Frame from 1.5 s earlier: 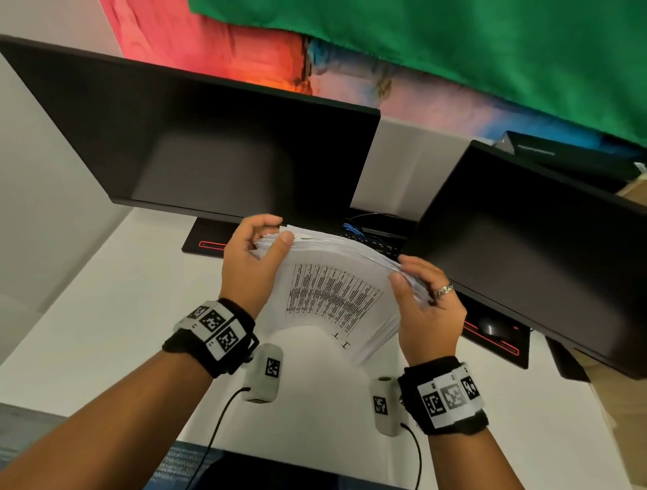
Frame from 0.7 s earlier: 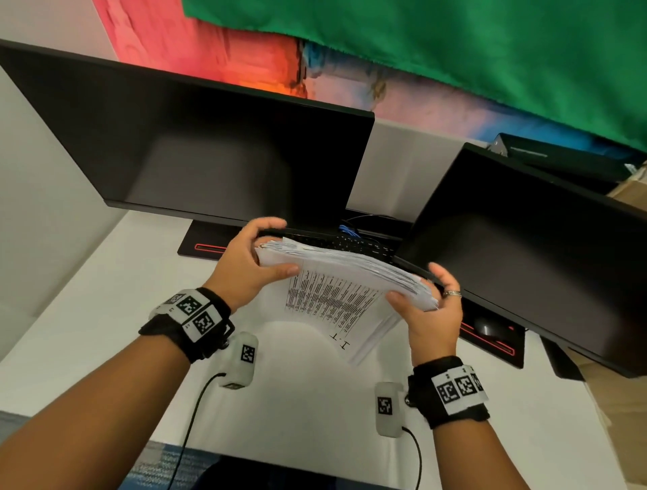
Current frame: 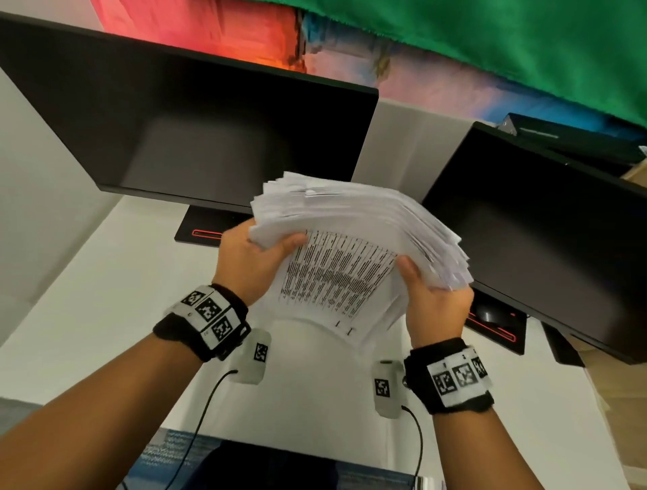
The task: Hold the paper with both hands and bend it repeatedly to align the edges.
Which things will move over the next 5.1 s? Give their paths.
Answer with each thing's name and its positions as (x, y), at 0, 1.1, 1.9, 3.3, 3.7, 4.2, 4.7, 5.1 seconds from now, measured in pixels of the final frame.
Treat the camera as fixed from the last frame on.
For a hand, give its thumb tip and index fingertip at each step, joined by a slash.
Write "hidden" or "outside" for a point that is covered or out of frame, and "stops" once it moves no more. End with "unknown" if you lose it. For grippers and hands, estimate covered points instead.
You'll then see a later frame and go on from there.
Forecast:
stack of printed white paper: (349, 253) (330, 279) (331, 276) (331, 334) (334, 334) (347, 314) (351, 321) (357, 323)
left hand: (303, 238)/(293, 221) (297, 262)/(278, 241) (298, 239)/(279, 206) (281, 315)/(274, 314) (281, 326)/(273, 315) (301, 308)/(276, 283) (289, 304)/(276, 288) (280, 290)/(276, 277)
right hand: (400, 263)/(417, 251) (375, 286)/(399, 262) (380, 266)/(397, 245) (381, 332)/(388, 325) (380, 341)/(383, 332) (389, 328)/(409, 305) (405, 316)/(446, 298) (420, 314)/(425, 315)

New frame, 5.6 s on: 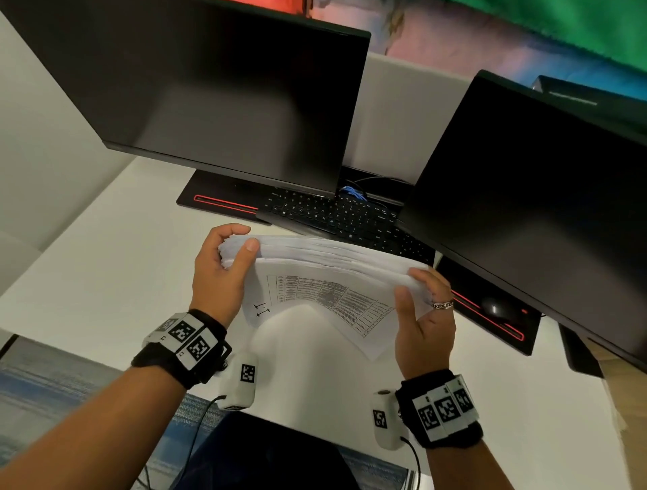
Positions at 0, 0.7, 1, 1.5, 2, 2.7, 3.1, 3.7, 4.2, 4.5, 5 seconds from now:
left hand: (251, 241)/(248, 233) (246, 236)/(248, 234) (249, 236)/(245, 230) (250, 239)/(242, 229) (244, 237)/(243, 228) (246, 229)/(254, 229) (271, 273)/(262, 247) (267, 273)/(259, 262) (255, 247)/(259, 243) (257, 235)/(263, 240) (256, 225)/(261, 223)
right hand: (400, 288)/(409, 272) (394, 293)/(399, 299) (388, 297)/(388, 299) (387, 293)/(395, 309) (405, 287)/(424, 278) (410, 278)/(409, 280) (378, 302)/(410, 280) (385, 304)/(405, 298) (409, 299)/(404, 296) (409, 284)/(408, 294) (417, 275)/(421, 268)

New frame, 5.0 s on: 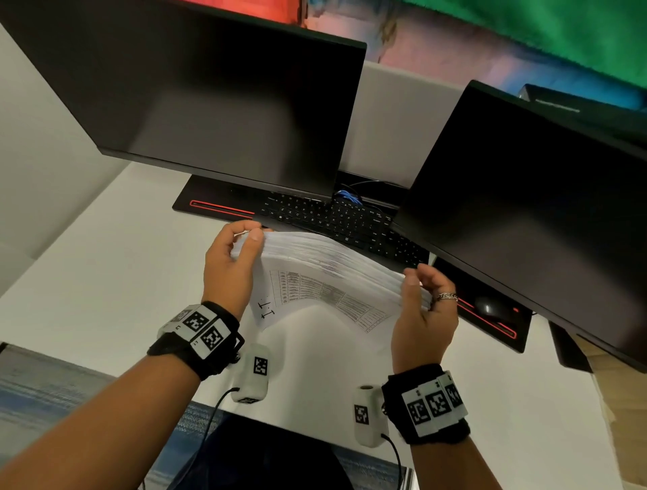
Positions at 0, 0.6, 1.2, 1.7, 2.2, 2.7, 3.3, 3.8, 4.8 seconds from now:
stack of printed white paper: (330, 284) (331, 287) (321, 219) (314, 233) (303, 244) (302, 244) (297, 239) (310, 249) (307, 246)
left hand: (256, 229)/(261, 227) (288, 267)/(274, 246) (259, 169)/(154, 78) (274, 239)/(269, 216) (252, 190)/(252, 178) (259, 184)/(268, 187) (262, 185)/(249, 160) (283, 243)/(280, 211) (273, 248)/(281, 213)
right hand: (414, 276)/(418, 269) (406, 273)/(419, 257) (356, 233)/(373, 212) (338, 259)/(355, 242) (372, 234)/(383, 221) (387, 237)/(383, 227) (369, 244)/(390, 225) (341, 262)/(391, 233) (330, 276)/(408, 226)

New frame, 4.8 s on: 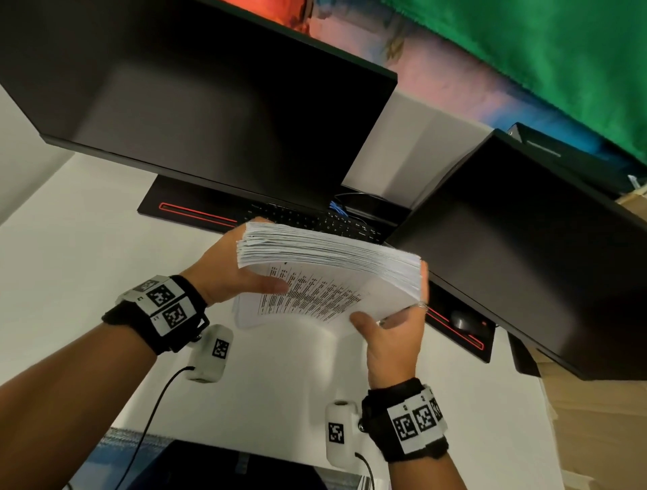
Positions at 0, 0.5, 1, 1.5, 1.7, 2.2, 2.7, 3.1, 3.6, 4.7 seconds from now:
stack of printed white paper: (318, 280) (312, 277) (315, 270) (311, 291) (313, 284) (317, 282) (321, 280) (328, 277) (317, 286) (302, 292)
left hand: (287, 286)/(286, 239) (286, 275)/(281, 238) (291, 250)/(293, 228) (282, 286)/(262, 228) (277, 266)/(265, 201) (280, 240)/(275, 199) (285, 217)/(269, 183) (292, 256)/(287, 227) (309, 254)/(296, 255) (249, 277)/(233, 255)
right hand: (345, 314)/(419, 261) (342, 298)/(403, 240) (352, 277)/(372, 256) (335, 311)/(376, 278) (339, 303)/(358, 285) (344, 298)/(362, 280) (352, 291)/(368, 279) (367, 295)/(387, 278) (345, 285)/(370, 238) (357, 307)/(379, 295)

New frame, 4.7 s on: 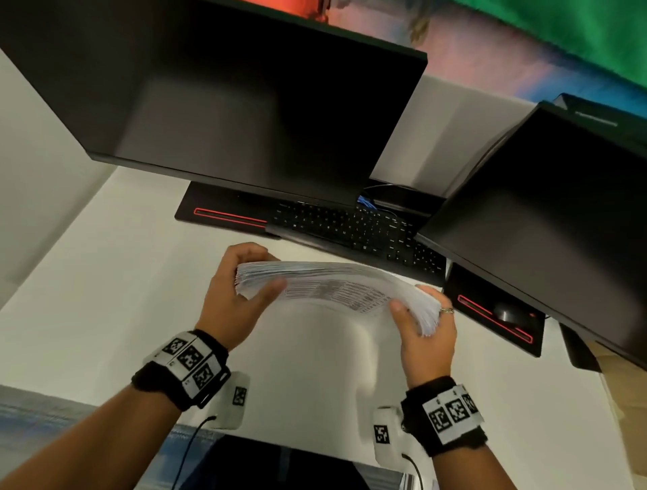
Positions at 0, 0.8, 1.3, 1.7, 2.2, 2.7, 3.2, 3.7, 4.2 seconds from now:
left hand: (284, 276)/(267, 255) (262, 243)/(265, 233) (263, 235)/(264, 218) (267, 242)/(272, 229) (252, 240)/(254, 232) (266, 237)/(264, 220) (291, 279)/(259, 217) (293, 276)/(274, 262) (260, 247)/(274, 243)
right hand: (394, 302)/(417, 289) (417, 285)/(426, 280) (429, 283)/(430, 274) (419, 285)/(430, 276) (426, 282)/(432, 276) (432, 285)/(433, 273) (394, 293)/(438, 271) (402, 296)/(418, 284) (443, 299)/(436, 285)

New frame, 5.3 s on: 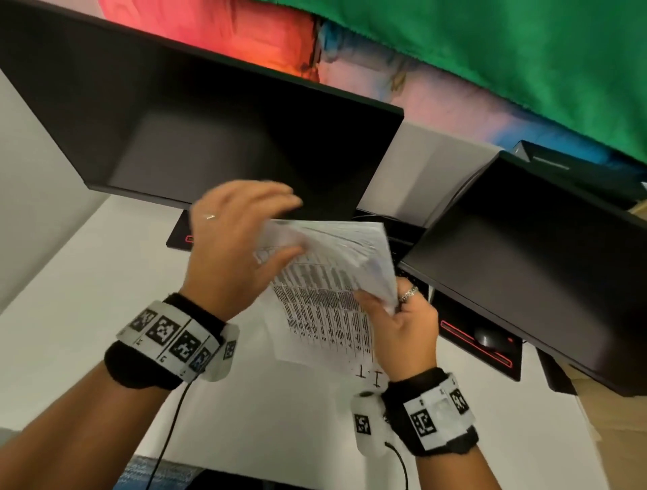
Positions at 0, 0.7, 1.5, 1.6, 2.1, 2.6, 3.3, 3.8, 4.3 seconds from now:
stack of printed white paper: (326, 295) (337, 308) (331, 318) (331, 319) (331, 316) (320, 296) (329, 274) (318, 313) (314, 314)
left hand: (307, 247)/(292, 201) (302, 297)/(298, 283) (266, 269)/(283, 258) (268, 268)/(281, 250) (291, 275)/(270, 235) (332, 280)/(329, 262) (267, 269)/(262, 263) (250, 281)/(252, 271) (236, 272)/(257, 265)
right hand: (357, 294)/(365, 289) (359, 323)/(370, 313) (410, 317)/(399, 303) (404, 313)/(402, 299) (400, 307)/(411, 296) (344, 290)/(350, 274) (380, 306)/(390, 292) (399, 316)/(403, 306) (405, 320)/(408, 309)

